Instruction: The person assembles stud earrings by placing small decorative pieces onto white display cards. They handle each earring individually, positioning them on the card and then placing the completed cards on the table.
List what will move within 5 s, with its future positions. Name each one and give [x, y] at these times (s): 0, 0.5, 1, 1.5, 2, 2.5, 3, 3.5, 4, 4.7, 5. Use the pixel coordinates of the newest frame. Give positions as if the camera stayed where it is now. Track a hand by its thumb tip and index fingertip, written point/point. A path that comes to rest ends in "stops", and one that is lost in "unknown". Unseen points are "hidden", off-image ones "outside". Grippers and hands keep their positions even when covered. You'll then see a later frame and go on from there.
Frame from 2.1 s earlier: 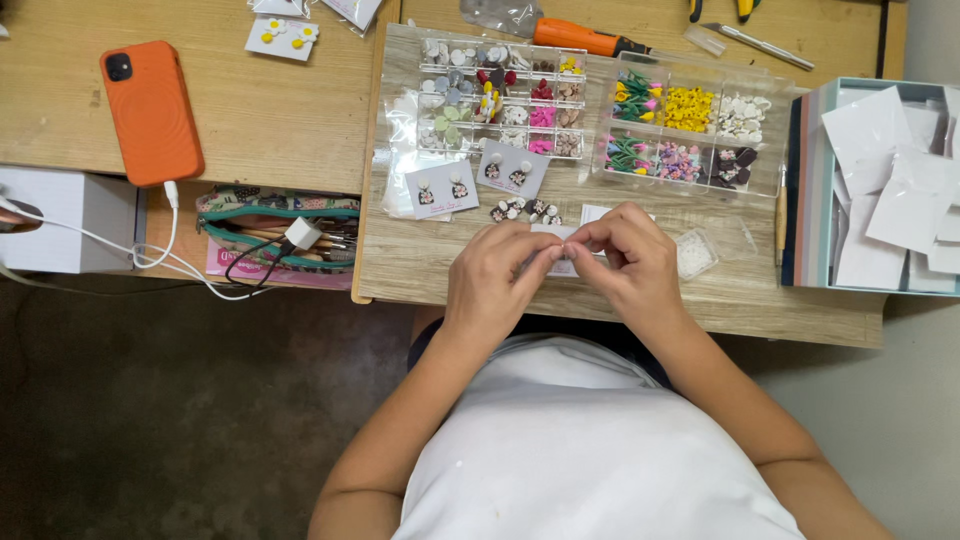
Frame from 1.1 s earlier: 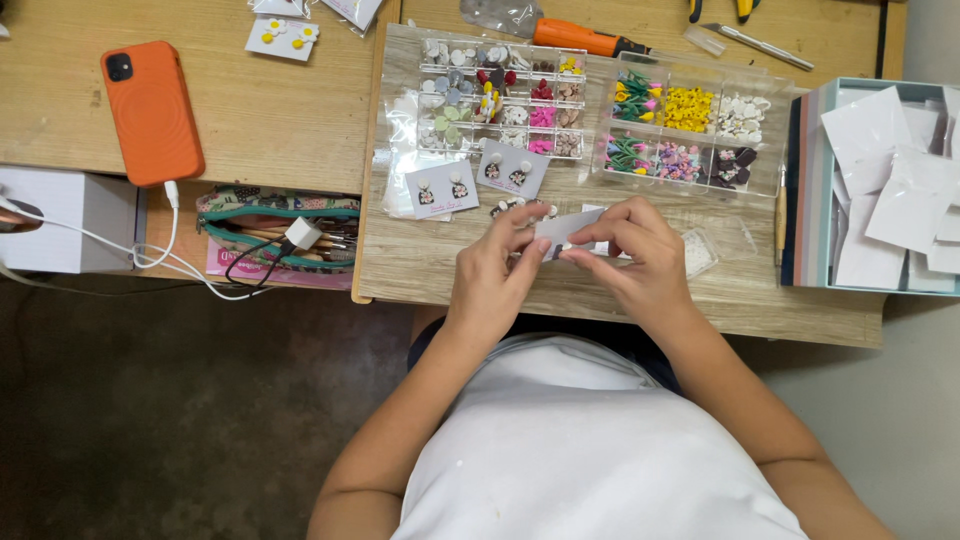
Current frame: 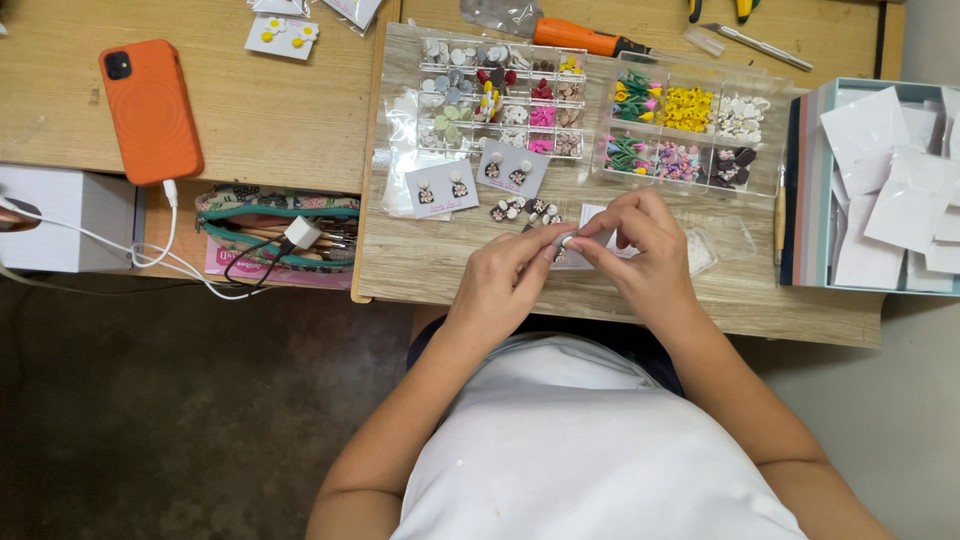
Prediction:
white display card: [574, 249] [576, 240] [577, 236] [576, 238] [575, 240] [576, 241] [577, 243] [576, 243] [568, 243] [468, 226] [480, 228]
dark floral earring with white stud: [561, 247] [557, 240] [565, 238] [560, 239] [557, 240] [556, 241] [556, 244] [555, 243] [545, 243] [448, 228] [460, 230]
left hand: [554, 245]/[575, 224] [539, 243]/[551, 217] [538, 244]/[553, 215] [536, 241]/[550, 215] [537, 239]/[552, 214] [539, 241]/[553, 215] [544, 239]/[554, 219] [541, 236]/[553, 218] [533, 239]/[542, 218] [435, 229]/[441, 206] [446, 230]/[451, 207]
right hand: [570, 237]/[583, 229] [549, 256]/[580, 238] [561, 246]/[588, 241] [556, 251]/[585, 244] [553, 251]/[577, 244] [554, 252]/[577, 243] [554, 256]/[574, 242] [557, 256]/[575, 248] [555, 257]/[571, 247] [527, 262]/[531, 244] [536, 243]/[540, 235]

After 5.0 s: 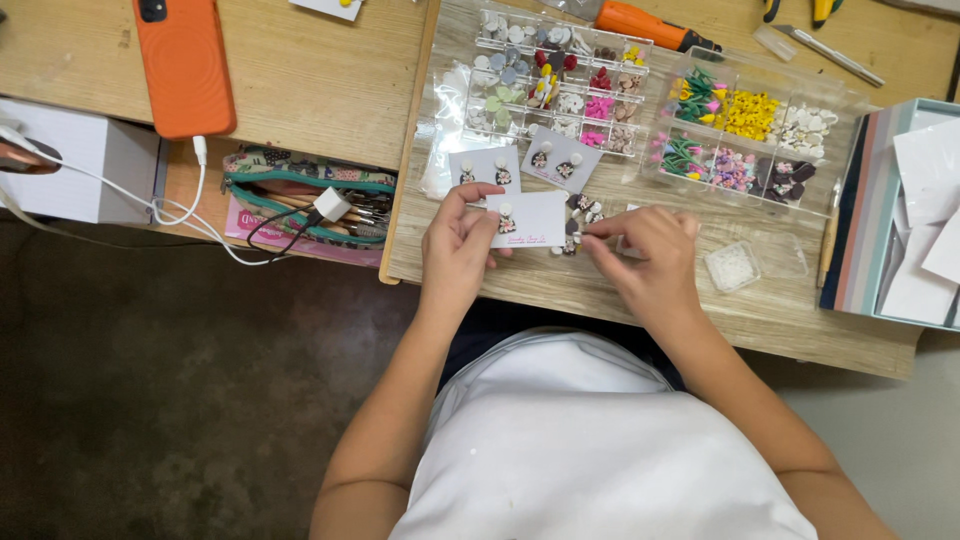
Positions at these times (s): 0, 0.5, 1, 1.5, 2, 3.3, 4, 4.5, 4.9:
white display card: [526, 219] [574, 234] [591, 242] [597, 244] [602, 246] [616, 246] [626, 248] [651, 259] [702, 261]
dark floral earring with white stud: [506, 219] [554, 233] [572, 239] [577, 242] [580, 245] [597, 246] [604, 247] [635, 248] [683, 250]
dark floral earring with white stud: [579, 240] [624, 237] [634, 246] [611, 248] [612, 250] [628, 242] [645, 244] [672, 261] [718, 265]
left hand: [491, 218]/[498, 193] [536, 231]/[546, 207] [554, 237]/[566, 215] [558, 239]/[572, 217] [563, 241]/[579, 218] [581, 246]/[593, 222] [589, 243]/[597, 219] [646, 250]/[642, 226] [725, 256]/[716, 244]
right hand: [582, 240]/[588, 232] [636, 243]/[619, 218] [639, 247]/[636, 225] [623, 257]/[631, 241] [625, 247]/[629, 235] [611, 248]/[650, 242] [639, 253]/[677, 238] [682, 269]/[686, 257] [771, 272]/[771, 260]

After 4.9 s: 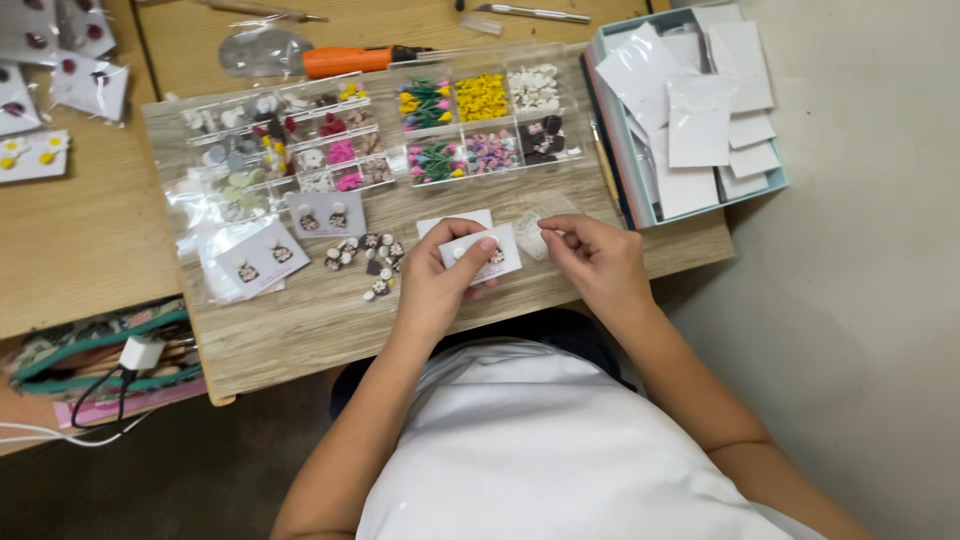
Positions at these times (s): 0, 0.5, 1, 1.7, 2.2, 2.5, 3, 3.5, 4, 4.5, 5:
white display card: [480, 255] [480, 262] [478, 268] [399, 280] [388, 287] [390, 288] [389, 290] [406, 301] [426, 306] [429, 318] [443, 320]
dark floral earring with white stud: [459, 253] [461, 266] [459, 272] [377, 281] [368, 289] [370, 290] [368, 293] [384, 301] [403, 305] hidden hidden
dark floral earring with white stud: [495, 252] [494, 256] [491, 262] [417, 276] [406, 283] [408, 286] [406, 288] [421, 300] [441, 307] [447, 320] [453, 324]
left hand: [493, 244]/[488, 233] [437, 217]/[487, 234] [427, 222]/[490, 240] [413, 268]/[407, 257] [401, 274]/[394, 264] [404, 276]/[396, 265] [402, 277]/[394, 266] [423, 288]/[416, 276] [445, 298]/[438, 284] [451, 320]/[444, 307] [456, 326]/[450, 317]
right hand: [546, 236]/[542, 225] [534, 241]/[531, 236] [535, 236]/[536, 231] [469, 253]/[471, 246] [468, 248]/[467, 241] [461, 253]/[458, 249] [450, 259]/[451, 254] [445, 250]/[448, 247] [451, 264]/[454, 258] [469, 271]/[470, 270] [466, 296]/[465, 298]

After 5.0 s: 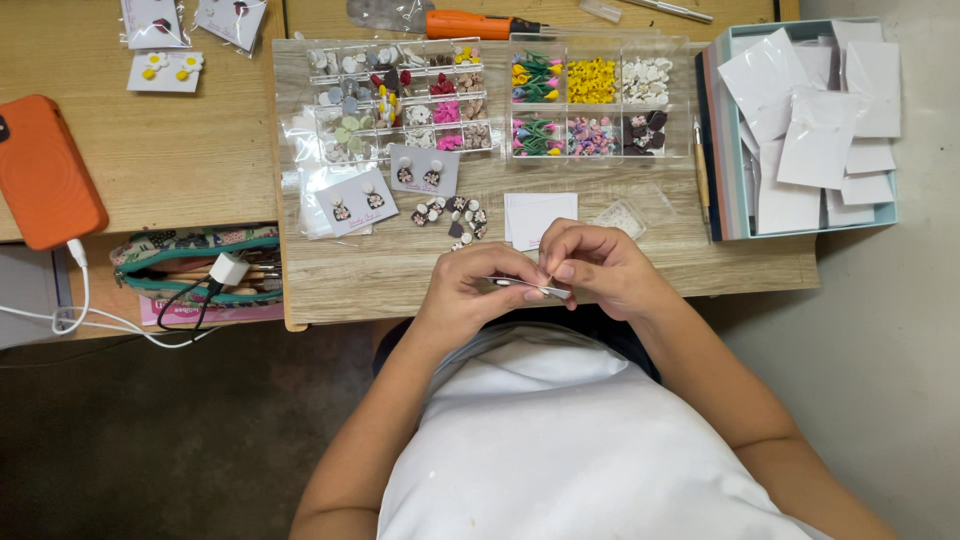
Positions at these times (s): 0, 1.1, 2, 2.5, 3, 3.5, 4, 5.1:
white display card: [531, 287] [520, 276] [521, 278] [482, 258] [484, 250] [522, 275] [523, 273] [550, 297]
dark floral earring with white stud: hidden [497, 268] [498, 267] [459, 253] [464, 245] [481, 253] [500, 263] hidden
dark floral earring with white stud: [545, 291] [535, 279] [536, 280] [498, 259] [499, 249] [533, 281] [534, 278] [561, 308]
left hand: [547, 293]/[542, 284] [532, 276]/[525, 259] [531, 278]/[524, 259] [495, 252]/[485, 234] [459, 243]/[476, 228] [502, 258]/[520, 253] [498, 257]/[519, 253] [530, 288]/[528, 278]
right hand: [555, 268]/[552, 271] [545, 266]/[542, 263] [544, 267]/[538, 264] [552, 234]/[551, 225] [541, 242]/[544, 239] [538, 242]/[543, 242] [535, 247]/[544, 245] [542, 273]/[542, 272]

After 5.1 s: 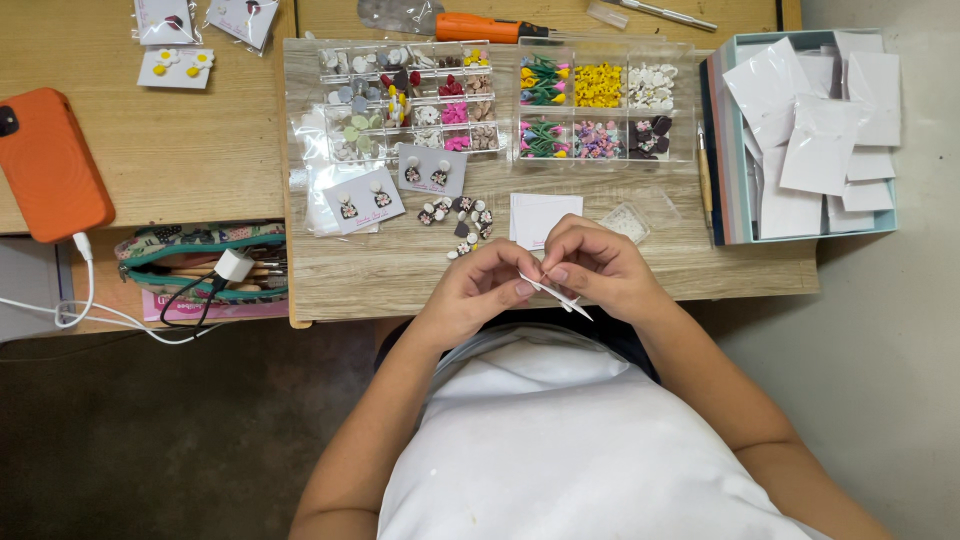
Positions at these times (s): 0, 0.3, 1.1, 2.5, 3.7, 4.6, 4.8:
white display card: [557, 295] [558, 296] [560, 296] [363, 225] stops
dark floral earring with white stud: [567, 306] [569, 305] [563, 307] [380, 220] stops
white display card: [545, 216] [545, 216] [545, 216] [545, 216] [539, 221] [535, 243] [466, 237]
left hand: [536, 286]/[535, 276] [536, 286]/[537, 276] [534, 280]/[529, 265] [320, 234]/[311, 230] [515, 245]/[508, 206] [534, 248]/[528, 227] [456, 231]/[448, 223]
right hand: [549, 272]/[549, 270] [550, 269]/[551, 268] [546, 274]/[544, 270] [382, 219]/[388, 212] [562, 226]/[561, 203] [567, 240]/[569, 229] [534, 233]/[529, 220]

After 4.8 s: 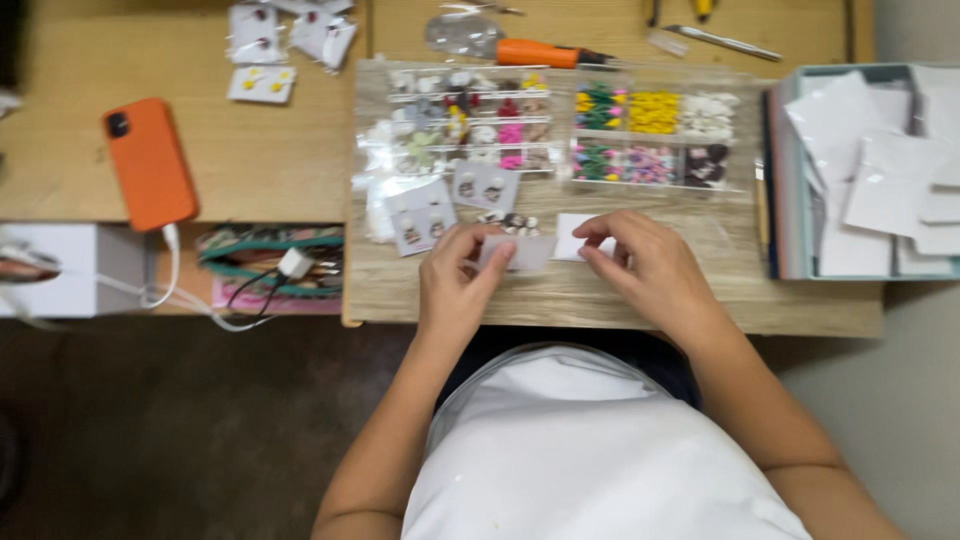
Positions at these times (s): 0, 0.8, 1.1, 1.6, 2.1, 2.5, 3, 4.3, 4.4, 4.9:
white display card: [516, 252] [462, 265] [491, 254] [534, 248] [538, 254] [538, 262] [534, 257] [486, 255] stops
dark floral earring with white stud: hidden [495, 276] [517, 260] [521, 263] [526, 265] [529, 264] [512, 259] [466, 259] stops
left hand: [510, 246]/[502, 238] [436, 265]/[440, 256] [455, 262]/[468, 240] [501, 261]/[514, 229] [511, 266]/[525, 231] [513, 269]/[528, 237] [495, 257]/[514, 235] [433, 249]/[468, 230] [434, 250]/[469, 231] [442, 249]/[473, 230]
right hand: [584, 252]/[580, 240] [496, 274]/[500, 268] [513, 267]/[522, 260] [526, 261]/[529, 251] [533, 259]/[532, 251] [538, 256]/[543, 246] [564, 234]/[568, 216] [528, 257]/[532, 250] [528, 261]/[531, 251] [529, 266]/[531, 259]

